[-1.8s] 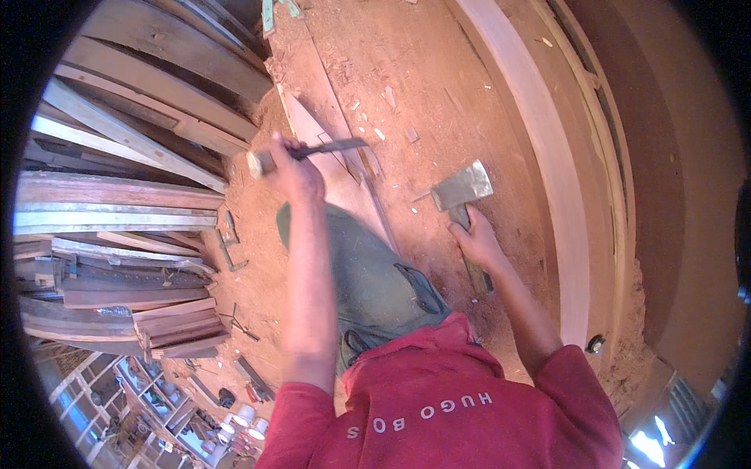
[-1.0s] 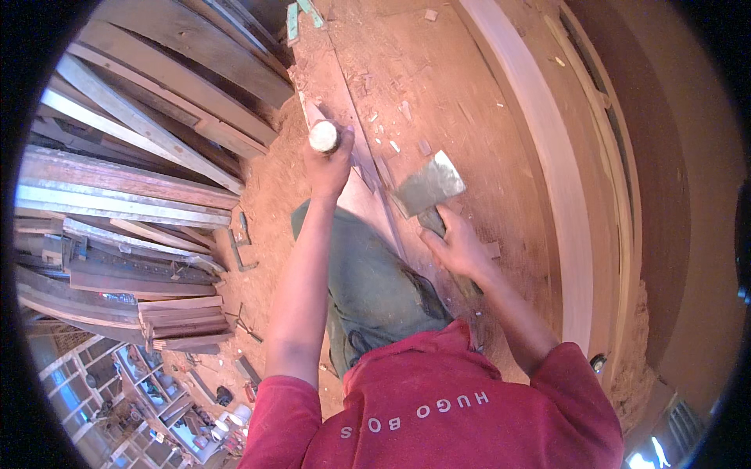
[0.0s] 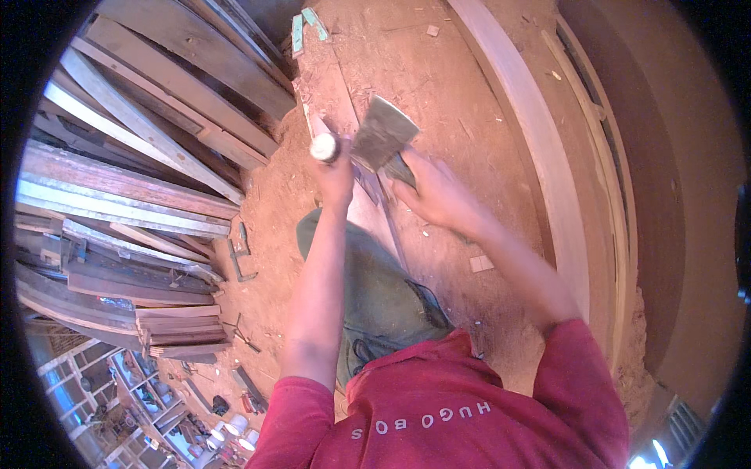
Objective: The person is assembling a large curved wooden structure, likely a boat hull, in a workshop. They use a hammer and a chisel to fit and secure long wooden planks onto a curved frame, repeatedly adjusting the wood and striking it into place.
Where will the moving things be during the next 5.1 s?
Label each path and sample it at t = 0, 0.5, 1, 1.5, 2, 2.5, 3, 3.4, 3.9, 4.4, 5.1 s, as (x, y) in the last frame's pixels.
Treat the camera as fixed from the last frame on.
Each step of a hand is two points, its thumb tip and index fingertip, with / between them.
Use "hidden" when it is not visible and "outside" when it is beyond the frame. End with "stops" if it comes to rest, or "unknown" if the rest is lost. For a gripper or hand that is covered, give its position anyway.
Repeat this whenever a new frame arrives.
chisel with wooden handle: (331, 151) (341, 167) (358, 166) (358, 165) (361, 171) (363, 175) (364, 174) (365, 174) (356, 157) (305, 117) (355, 155)
short-handled steel hatchet: (391, 155) (450, 221) (445, 211) (440, 186) (415, 114) (431, 100) (472, 70) (497, 68) (460, 208) (492, 253) (455, 229)
left hand: (340, 140)/(334, 141) (356, 158)/(346, 156) (373, 165)/(364, 159) (376, 167)/(367, 158) (376, 175)/(369, 162) (378, 179)/(371, 165) (380, 181)/(372, 165) (378, 183)/(368, 164) (372, 156)/(367, 154) (303, 90)/(301, 93) (378, 150)/(368, 142)
right hand: (396, 182)/(404, 165) (438, 239)/(445, 230) (436, 230)/(443, 216) (430, 210)/(433, 192) (404, 160)/(411, 124) (406, 163)/(415, 121) (414, 134)/(419, 94) (436, 99)/(444, 57) (449, 227)/(456, 218) (478, 259)/(485, 260) (445, 241)/(450, 240)

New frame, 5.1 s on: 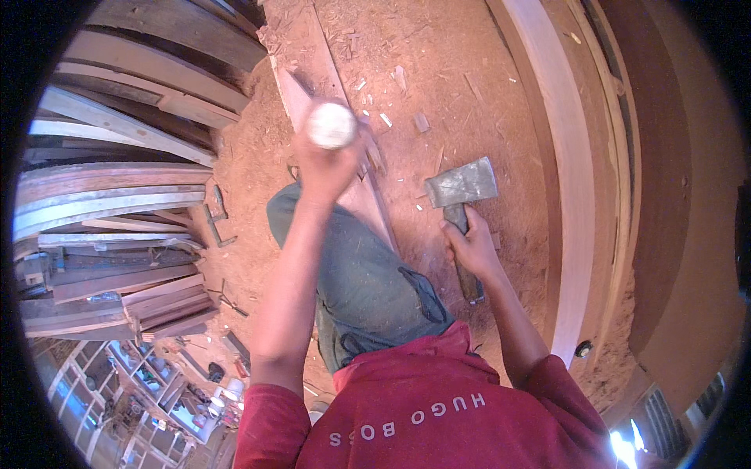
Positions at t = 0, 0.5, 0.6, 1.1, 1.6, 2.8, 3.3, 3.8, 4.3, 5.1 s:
chisel with wooden handle: (333, 131) (420, 159) (419, 159) (420, 158) (417, 157) (449, 133) (340, 173) stops
short-handled steel hatchet: (456, 210) (479, 219) (479, 216) (506, 209) (513, 213) (509, 219) (480, 201) (453, 203) (404, 182) (395, 182)
left hand: (364, 123)/(350, 112) (473, 171)/(473, 142) (474, 168)/(472, 138) (479, 164)/(473, 137) (460, 156)/(468, 135) (478, 145)/(477, 124) (364, 166)/(361, 162) (363, 170)/(361, 162) (373, 162)/(367, 152) (372, 162)/(364, 147)
right hand: (444, 225)/(450, 222) (464, 229)/(470, 230) (467, 226)/(473, 227) (490, 215)/(496, 218) (499, 216)/(503, 221) (495, 221)/(498, 226) (462, 217)/(468, 213) (437, 228)/(441, 200) (431, 220)/(437, 188) (419, 212)/(424, 179)

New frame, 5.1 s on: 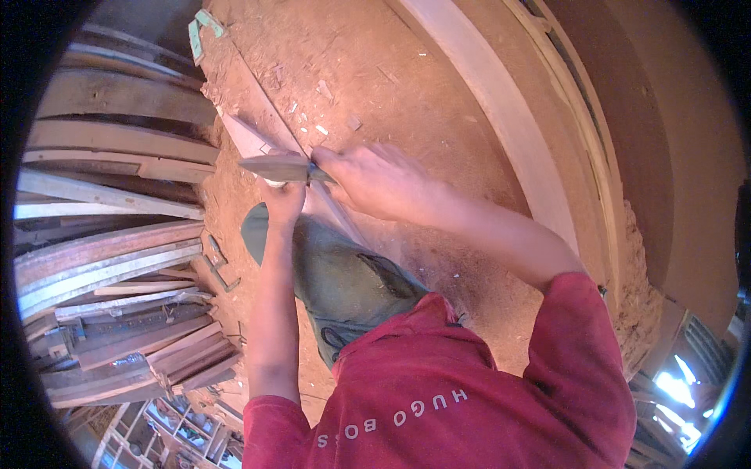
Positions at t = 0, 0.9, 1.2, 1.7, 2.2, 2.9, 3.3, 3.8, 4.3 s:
chisel with wooden handle: (277, 183) (278, 174) (260, 171) (244, 166) (239, 152) (247, 150) (223, 167) (211, 152) (219, 137)
short-handled steel hatchet: (299, 171) (347, 146) (394, 164) (375, 174) (337, 165) (251, 122) (303, 152) (343, 167) (357, 173)
left hand: (304, 167)/(294, 156) (264, 158)/(259, 157) (259, 159)/(253, 158) (249, 157)/(244, 151) (256, 145)/(254, 138) (263, 147)/(256, 144) (205, 158)/(203, 160) (221, 138)/(216, 136) (232, 127)/(225, 122)
right hand: (327, 189)/(324, 162) (350, 180)/(355, 154) (383, 189)/(393, 177) (369, 200)/(374, 182) (328, 195)/(331, 165) (242, 176)/(244, 129) (306, 186)/(315, 159) (336, 192)/(344, 177) (351, 199)/(357, 187)

